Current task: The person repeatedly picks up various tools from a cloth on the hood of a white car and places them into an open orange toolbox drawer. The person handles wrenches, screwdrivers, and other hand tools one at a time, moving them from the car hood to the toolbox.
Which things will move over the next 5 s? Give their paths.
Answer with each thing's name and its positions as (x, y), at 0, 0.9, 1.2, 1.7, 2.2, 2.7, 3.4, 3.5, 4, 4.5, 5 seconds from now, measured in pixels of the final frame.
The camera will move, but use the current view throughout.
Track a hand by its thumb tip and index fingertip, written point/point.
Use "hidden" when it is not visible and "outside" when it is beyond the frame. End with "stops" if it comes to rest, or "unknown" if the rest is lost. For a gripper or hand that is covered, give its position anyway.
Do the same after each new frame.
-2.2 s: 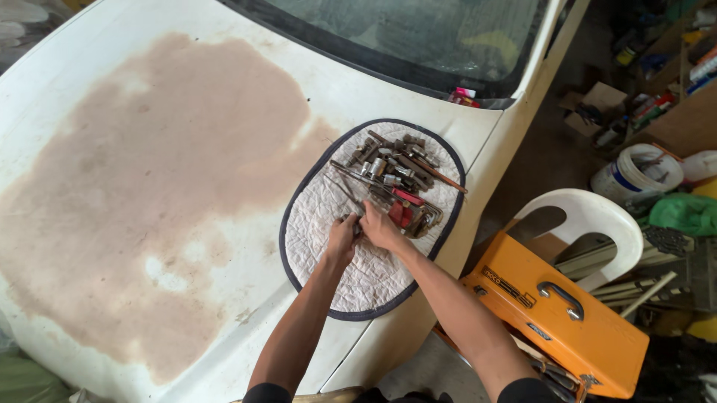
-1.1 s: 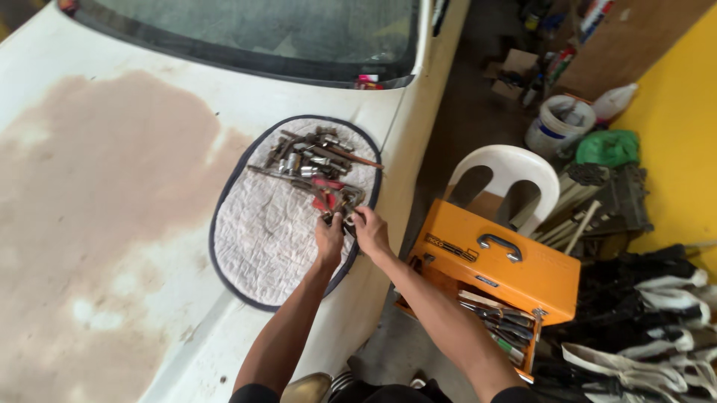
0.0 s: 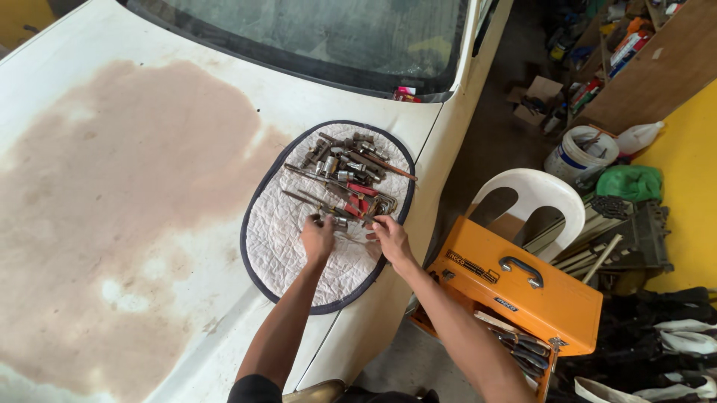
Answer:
thin metal file: (358, 221) (489, 261) (528, 312) (464, 338) (444, 339) (451, 350) stops
chrome socket: (319, 219) (443, 241) (495, 278) (467, 305) (443, 307) (463, 298) (470, 290) (470, 289) (470, 292) (461, 283) (478, 283)
left hand: (332, 217)/(319, 217) (424, 240)/(433, 246) (467, 278)/(468, 286) (448, 317)/(447, 322) (429, 321)/(424, 317) (448, 317)/(443, 313) (437, 308)/(431, 301) (436, 308)/(432, 301) (437, 307)/(432, 303) (448, 316)/(438, 309) (451, 322)/(457, 315)
right hand: (376, 224)/(372, 220) (468, 284)/(468, 265) (517, 320)/(510, 316) (501, 347)/(499, 341) (470, 338)/(465, 336) (466, 339)/(461, 332) (451, 310)/(455, 313) (452, 309)/(455, 312) (453, 310)/(456, 309) (455, 305)/(454, 300) (478, 327)/(476, 309)

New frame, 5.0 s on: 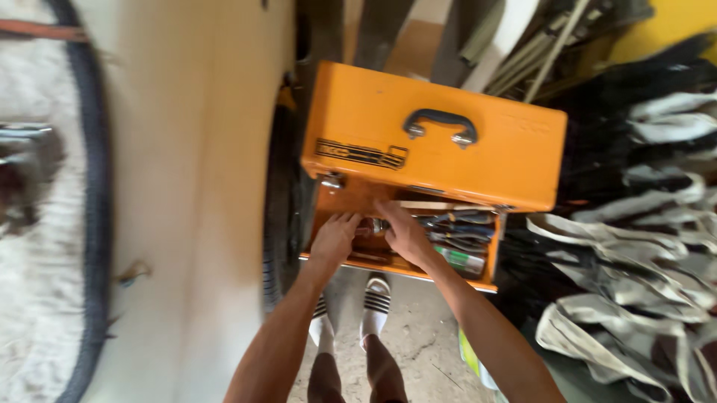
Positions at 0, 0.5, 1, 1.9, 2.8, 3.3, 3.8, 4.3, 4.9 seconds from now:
long dark metal hand tools: outside outside outside outside outside outside outside (85, 215) (384, 265)
small brown bottle: (367, 227) (386, 237) (376, 238) hidden hidden hidden hidden hidden hidden
left hand: (348, 233)/(357, 219) (374, 238)/(385, 226) (361, 241)/(368, 227) outside outside outside outside (87, 310)/(125, 275) (437, 321)/(433, 296)
right hand: (389, 229)/(381, 204) (412, 243)/(404, 228) (412, 248)/(402, 233) (139, 316)/(91, 279) outside outside outside (150, 276)/(156, 252) (451, 328)/(449, 290)

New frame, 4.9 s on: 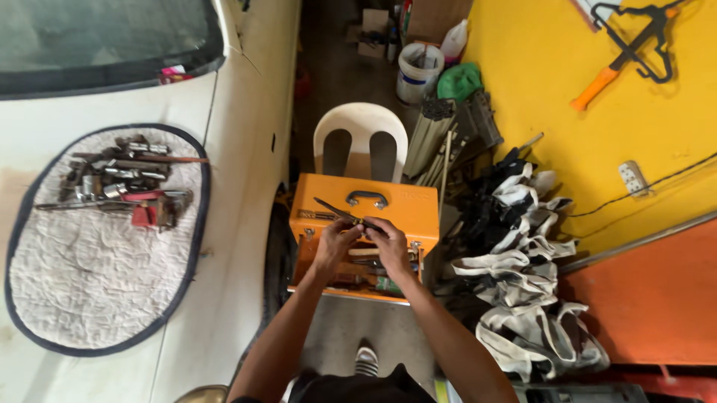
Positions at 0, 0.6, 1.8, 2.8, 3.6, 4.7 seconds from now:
long dark metal hand tools: (343, 214) (381, 250) (410, 271) (395, 273) stops
left hand: (361, 225)/(362, 223) (374, 243)/(379, 252) (391, 266)/(389, 266) (363, 255)/(358, 241) (317, 240)/(307, 218) (327, 246)/(311, 220)
right hand: (368, 231)/(367, 219) (394, 261)/(394, 253) (428, 277)/(433, 269) (418, 269)/(427, 252) (402, 261)/(421, 244) (396, 254)/(419, 233)

